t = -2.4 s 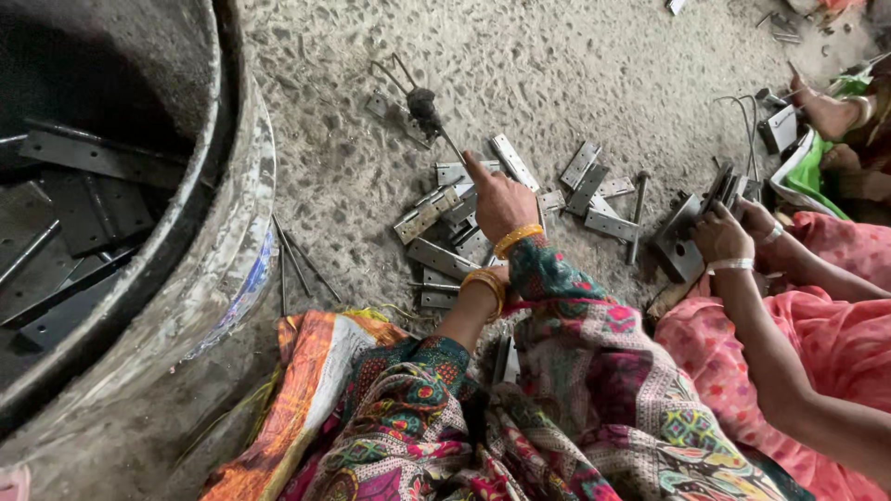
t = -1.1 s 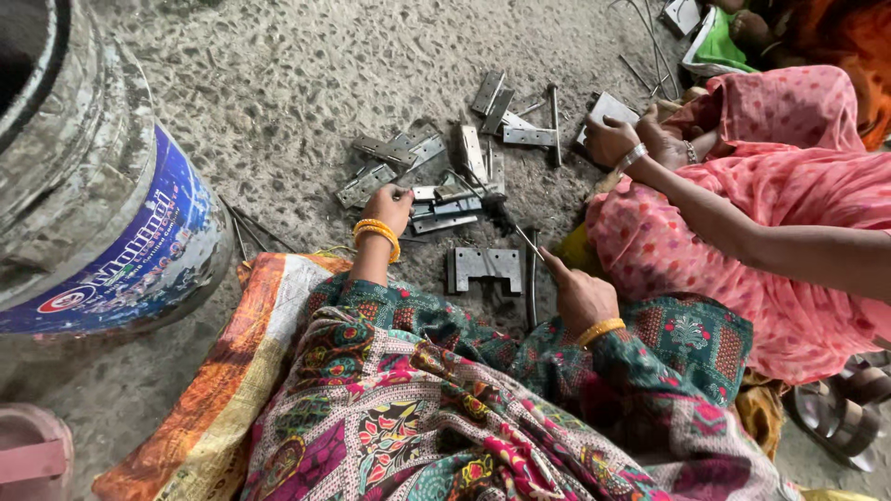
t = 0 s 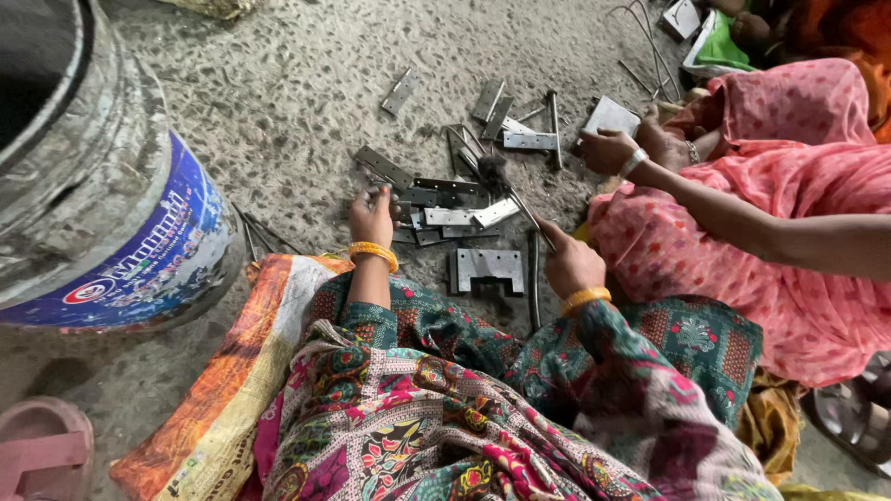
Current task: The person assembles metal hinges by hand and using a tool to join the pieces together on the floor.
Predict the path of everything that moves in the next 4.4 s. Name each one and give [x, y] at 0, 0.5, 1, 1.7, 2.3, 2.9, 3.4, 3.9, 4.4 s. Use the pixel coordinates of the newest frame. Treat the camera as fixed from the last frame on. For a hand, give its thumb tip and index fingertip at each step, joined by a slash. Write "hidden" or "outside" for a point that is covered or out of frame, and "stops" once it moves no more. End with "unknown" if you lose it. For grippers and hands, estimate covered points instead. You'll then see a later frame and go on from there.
wire tongs with black wrapped joint: [491, 173] [424, 94] [458, 188] [425, 209] [449, 145] [520, 213] [486, 136] [393, 87] [526, 191]
steel hinge: [401, 92] [401, 92] [401, 92] [401, 92] [440, 156] [473, 194] [464, 201] stops
steel hinge: hidden hidden hidden hidden hidden [407, 78] [407, 78] [394, 85] [464, 132]
left hand: [384, 184]/[387, 192] [377, 188]/[379, 192] [381, 189]/[389, 191] [368, 186]/[376, 188] [363, 189]/[369, 189] [372, 185]/[377, 183] [370, 184]/[377, 186] [370, 176]/[379, 177] [379, 175]/[386, 179]
right hand: [554, 253]/[538, 216] [621, 105]/[601, 105] [541, 256]/[519, 229] [496, 291]/[476, 254] [487, 228]/[475, 194] [557, 300]/[554, 268] [489, 211]/[499, 191] [441, 140]/[427, 117] [569, 267]/[565, 240]

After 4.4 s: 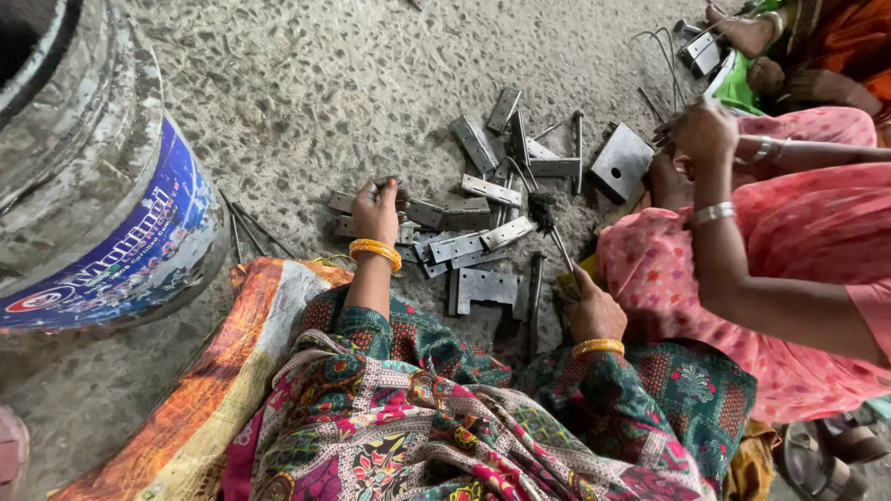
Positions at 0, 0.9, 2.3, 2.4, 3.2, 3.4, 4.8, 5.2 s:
wire tongs with black wrapped joint: [542, 212] [434, 123] [426, 122] stops
steel hinge: [508, 232] [508, 232] [489, 290] [482, 291] [411, 205] [395, 213] [430, 218] [419, 217]
steel hinge: [458, 246] [458, 246] [458, 246] [458, 246] [454, 238] [445, 236] [453, 224] [435, 213]
steel hinge: hidden hidden [493, 248] [493, 248] hidden hidden [479, 242] [475, 242]
left hand: [391, 178]/[397, 183] [409, 181]/[412, 198] [442, 222]/[440, 227] [457, 242]/[452, 250] [410, 191]/[419, 191] [405, 197]/[402, 201] [455, 208]/[419, 210] [436, 203]/[422, 201]
right hand: [576, 294]/[575, 265] [417, 199]/[431, 174] [493, 311]/[505, 282] [499, 307]/[507, 281] [477, 252]/[476, 229] [461, 253]/[462, 226] [493, 252]/[490, 228] [491, 257]/[491, 242]

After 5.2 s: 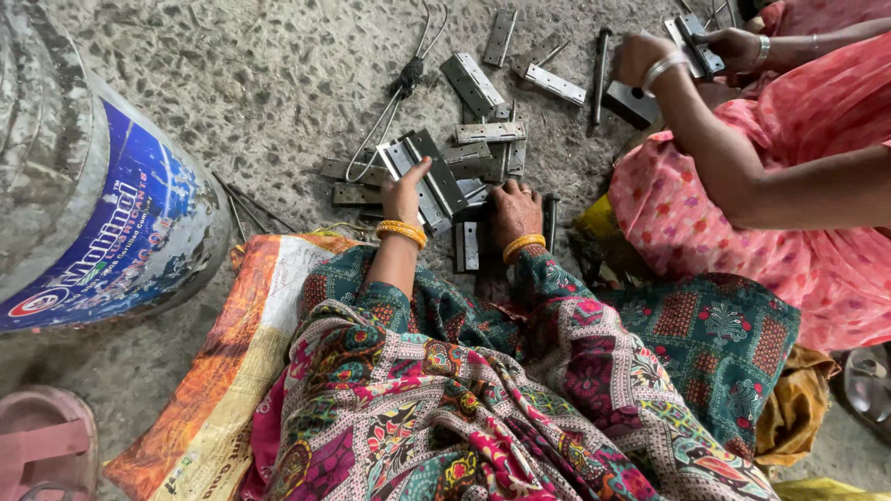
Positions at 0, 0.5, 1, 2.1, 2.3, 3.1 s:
steel hinge: [416, 178] [411, 175] [438, 201] [392, 167] [393, 168] [468, 203]
steel hinge: [434, 173] [428, 170] [449, 202] [400, 164] [401, 165] [477, 202]
steel hinge: [477, 199] [519, 181] [497, 238] [438, 212] [437, 211] [482, 202]
left hand: [426, 161]/[416, 161] [414, 154]/[411, 152] [445, 181]/[439, 187] [369, 151]/[377, 148] [371, 151]/[377, 153] [457, 168]/[463, 177]
right hand: [495, 213]/[493, 197] [512, 213]/[531, 182] [518, 238]/[518, 229] [457, 204]/[439, 185] [447, 198]/[442, 180] [498, 176]/[501, 164]

